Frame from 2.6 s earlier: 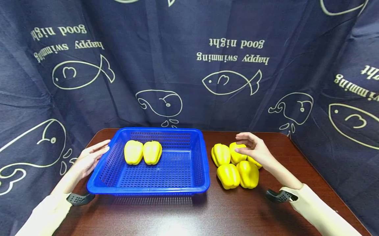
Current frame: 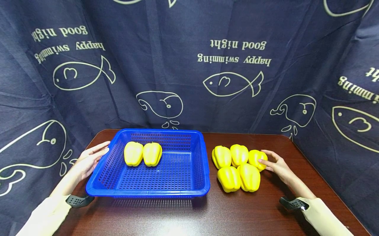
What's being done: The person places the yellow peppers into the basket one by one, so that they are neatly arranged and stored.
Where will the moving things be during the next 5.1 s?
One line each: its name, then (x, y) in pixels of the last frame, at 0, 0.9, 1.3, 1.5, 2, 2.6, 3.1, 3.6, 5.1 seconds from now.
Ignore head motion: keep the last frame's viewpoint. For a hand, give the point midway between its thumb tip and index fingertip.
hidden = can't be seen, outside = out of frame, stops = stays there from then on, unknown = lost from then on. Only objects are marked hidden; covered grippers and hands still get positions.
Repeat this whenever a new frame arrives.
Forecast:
yellow bell pepper: (257, 160) (258, 161) (259, 161) (259, 161) (263, 159) (265, 154) (257, 152) (247, 148) (200, 142)
right hand: (261, 157) (262, 160) (263, 160) (264, 160) (268, 158) (271, 152) (264, 150) (253, 145) (205, 137)

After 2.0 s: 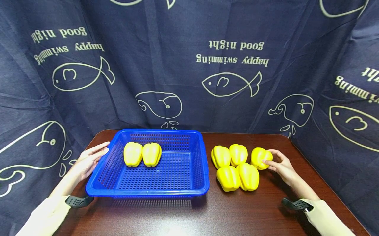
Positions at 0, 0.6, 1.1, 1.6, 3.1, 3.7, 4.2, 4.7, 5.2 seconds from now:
yellow bell pepper: (261, 159) (264, 153) (256, 151) (246, 147) (200, 141) (185, 143) (175, 147) (171, 148) (169, 149)
right hand: (267, 157) (270, 152) (263, 149) (252, 144) (204, 137) (188, 138) (177, 142) (173, 144) (169, 145)

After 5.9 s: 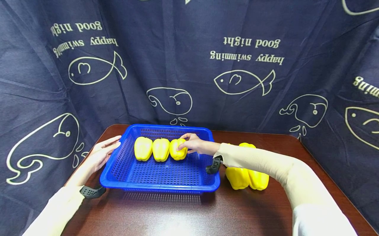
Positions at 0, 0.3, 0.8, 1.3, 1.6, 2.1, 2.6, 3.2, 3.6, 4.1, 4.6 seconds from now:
right hand: (179, 146) (179, 146) (180, 145) (180, 145) (181, 145) (184, 141) (193, 134) (211, 125) (232, 126) (245, 136) (257, 143)

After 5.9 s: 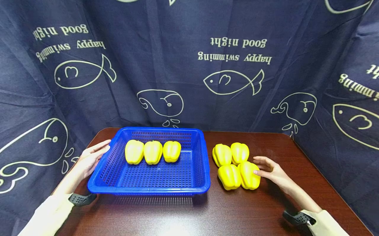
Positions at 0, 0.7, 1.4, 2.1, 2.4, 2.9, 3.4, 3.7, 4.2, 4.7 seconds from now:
yellow bell pepper: (249, 176) (249, 176) (249, 176) (250, 175) (252, 172) (256, 165) (251, 157) (244, 152) (227, 149) (208, 150)
right hand: (255, 166) (254, 170) (253, 172) (254, 171) (257, 169) (261, 162) (256, 153) (249, 148) (232, 144) (212, 145)

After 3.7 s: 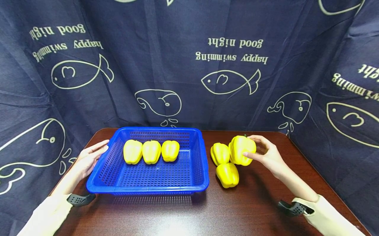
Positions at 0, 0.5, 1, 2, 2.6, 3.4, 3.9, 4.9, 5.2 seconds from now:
yellow bell pepper: (242, 150) (225, 147) (207, 148) (180, 156) (162, 157) (145, 160) (137, 163) (129, 168) (128, 169)
right hand: (247, 146) (230, 143) (211, 143) (181, 149) (165, 149) (148, 152) (138, 156) (130, 162) (128, 163)

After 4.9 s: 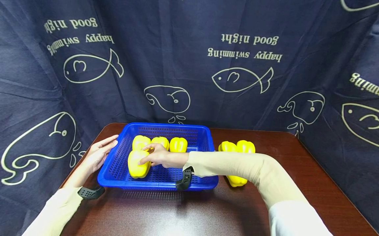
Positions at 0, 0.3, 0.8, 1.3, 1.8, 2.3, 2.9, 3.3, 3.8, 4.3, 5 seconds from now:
yellow bell pepper: (139, 164) (138, 165) (137, 167) stops
right hand: (139, 158) (138, 159) (136, 161) (133, 162) (133, 163) (136, 160) (145, 151) (153, 149) (164, 144) (182, 137) (213, 134)

